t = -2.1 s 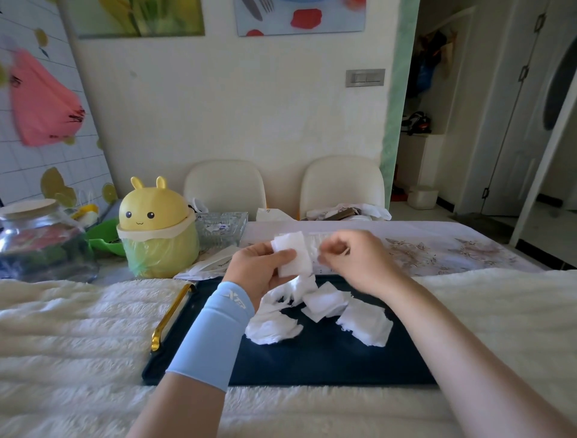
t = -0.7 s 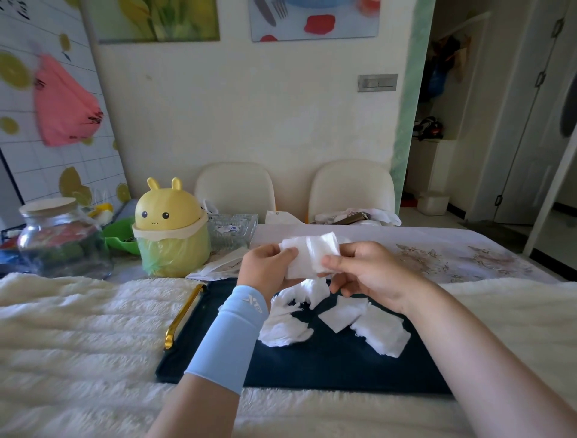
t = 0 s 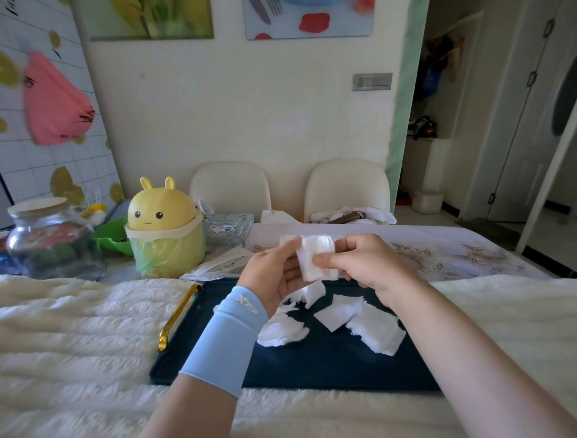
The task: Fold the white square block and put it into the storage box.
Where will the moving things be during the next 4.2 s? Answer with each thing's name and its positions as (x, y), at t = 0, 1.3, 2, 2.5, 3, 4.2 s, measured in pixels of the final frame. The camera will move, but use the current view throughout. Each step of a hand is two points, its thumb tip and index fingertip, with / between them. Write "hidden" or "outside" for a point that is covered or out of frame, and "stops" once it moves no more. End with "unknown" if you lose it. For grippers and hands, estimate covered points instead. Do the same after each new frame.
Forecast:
stack of white cotton pads: (316, 258) (293, 257) (313, 257) (321, 259) (307, 260) (297, 260)
white cotton pad: (338, 312) (333, 313) (317, 254) hidden hidden hidden
white cotton pad: hidden hidden (349, 306) (349, 306) (351, 307) (339, 269)
left hand: (301, 239)/(314, 250) (285, 250)/(286, 252) (301, 249)/(310, 252) (321, 257)/(321, 254) (307, 261)/(305, 256) (289, 253)/(293, 256)
right hand: (314, 259)/(324, 255) (345, 315)/(316, 302) (315, 248)/(319, 248) (321, 243)/(329, 235) (349, 310)/(345, 295) (338, 269)/(328, 252)

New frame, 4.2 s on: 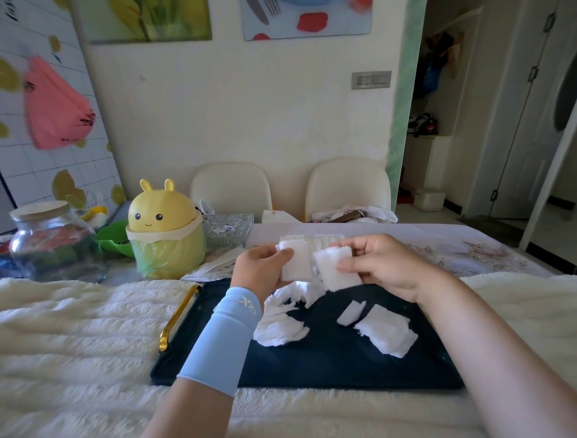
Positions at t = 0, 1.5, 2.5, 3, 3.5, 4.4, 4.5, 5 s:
stack of white cotton pads: (296, 260) (309, 260) (310, 250) (311, 247) (308, 247) (313, 246) (315, 248) (317, 257)
white cotton pad: (351, 312) (348, 310) (323, 242) (320, 244) (321, 241) hidden hidden hidden
left hand: (288, 252)/(291, 256) (308, 265)/(304, 256) (303, 245)/(307, 247) (308, 245)/(307, 241) (302, 245)/(303, 244) (300, 244)/(308, 245) (302, 244)/(310, 247) (312, 257)/(317, 250)
right hand: (337, 268)/(327, 252) (346, 309)/(339, 305) (318, 245)/(315, 232) (325, 232)/(319, 236) (326, 231)/(323, 232) (315, 237)/(326, 238) (315, 238)/(327, 236) (321, 245)/(320, 233)

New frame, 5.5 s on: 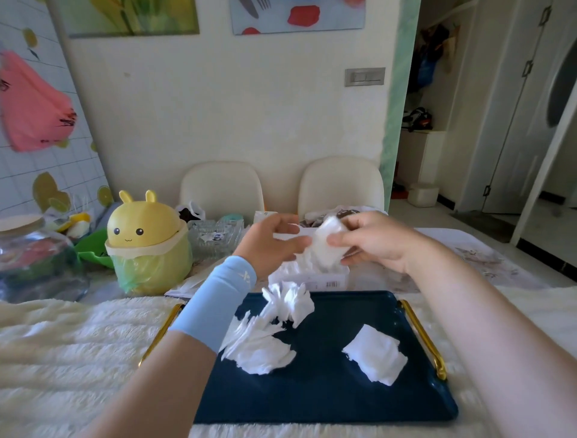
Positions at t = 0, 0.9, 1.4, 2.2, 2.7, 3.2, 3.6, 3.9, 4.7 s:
stack of white cotton pads: (328, 242) (318, 253) hidden hidden hidden hidden hidden hidden hidden
stack of white cotton pads: (376, 354) (376, 354) (376, 354) (376, 354) (376, 354) (374, 355) (349, 313) (307, 280) (291, 294)
left hand: (308, 239)/(300, 221) (312, 265)/(312, 262) (307, 270)/(305, 249) (301, 256)/(298, 241) (305, 258)/(301, 244) (354, 295)/(362, 295) (347, 312)/(346, 315) (299, 277)/(303, 274) (280, 291)/(277, 293)
right hand: (327, 242)/(325, 237) (324, 270)/(329, 254) (314, 264)/(324, 254) (331, 242)/(332, 249) (311, 252)/(314, 237) (370, 358)/(372, 332) (345, 329)/(344, 312) (319, 285)/(316, 280) (308, 280)/(311, 281)

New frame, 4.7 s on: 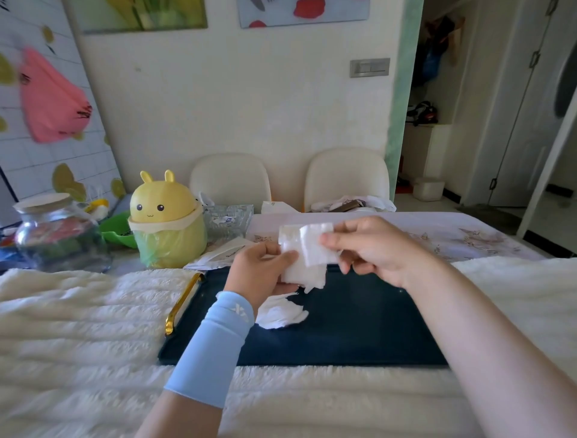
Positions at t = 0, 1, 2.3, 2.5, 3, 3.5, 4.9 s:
stack of white cotton pads: (304, 256) (303, 251) (295, 254) (296, 255) (300, 256) (297, 251) (267, 253)
left hand: (294, 254)/(290, 256) (290, 249)/(293, 253) (288, 247)/(299, 248) (288, 246)/(301, 248) (291, 254)/(291, 250) (283, 247)/(289, 250) (263, 244)/(263, 248)
right hand: (319, 241)/(322, 242) (315, 245)/(312, 246) (309, 231)/(299, 239) (308, 237)/(302, 238) (304, 231)/(297, 236) (317, 225)/(311, 228) (314, 273)/(296, 256)

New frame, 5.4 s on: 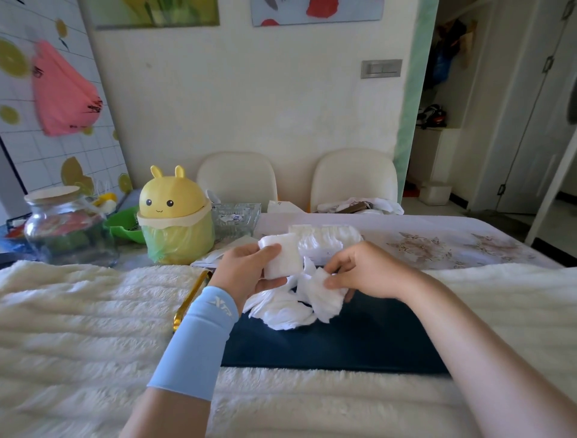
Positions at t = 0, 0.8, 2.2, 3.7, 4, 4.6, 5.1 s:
stack of white cotton pads: (281, 256) (304, 258) (298, 260) (284, 250) (280, 251) (311, 262) (312, 260)
white cotton pad: (321, 289) (312, 251) hidden hidden hidden hidden hidden
white cotton pad: hidden (331, 300) (338, 259) hidden hidden hidden hidden
white cotton pad: hidden hidden (323, 296) (321, 297) (322, 288) (315, 255) hidden
left hand: (278, 246)/(276, 247) (299, 248)/(307, 255) (292, 250)/(294, 257) (285, 247)/(286, 248) (282, 246)/(280, 248) (300, 249)/(309, 258) (316, 267)/(317, 257)
right hand: (323, 285)/(324, 280) (317, 254)/(317, 253) (332, 253)/(327, 248) (315, 300)/(307, 283) (317, 279)/(321, 272) (307, 252)/(306, 231) (310, 244)/(313, 221)

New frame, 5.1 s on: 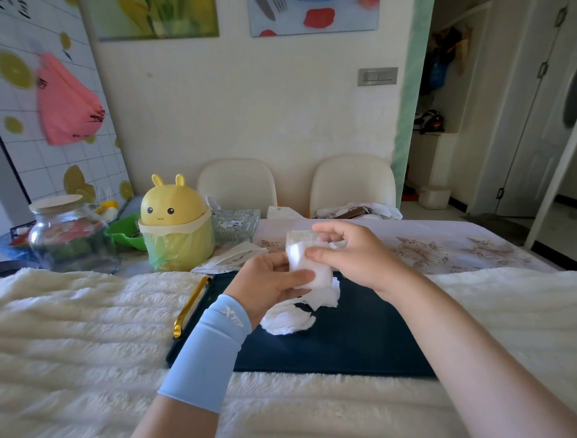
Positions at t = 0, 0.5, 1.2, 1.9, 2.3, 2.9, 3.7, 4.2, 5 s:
stack of white cotton pads: (309, 266) (323, 258) (363, 214) (340, 234) (337, 238) hidden hidden hidden hidden
white cotton pad: hidden hidden hidden hidden hidden hidden hidden (301, 277) (321, 280)
left hand: (312, 272)/(314, 263) (317, 241)/(318, 249) (344, 226)/(346, 228) (332, 247)/(330, 243) (330, 249)/(331, 244) (327, 246)/(327, 240) (317, 242)/(311, 228) (310, 237)/(310, 220) (323, 300)/(304, 265)
right hand: (307, 250)/(309, 228) (326, 258)/(320, 241) (361, 207)/(364, 209) (337, 256)/(355, 238) (344, 251)/(353, 239) (333, 244)/(342, 248) (324, 241)/(331, 228) (325, 230)/(324, 222) (340, 279)/(339, 280)

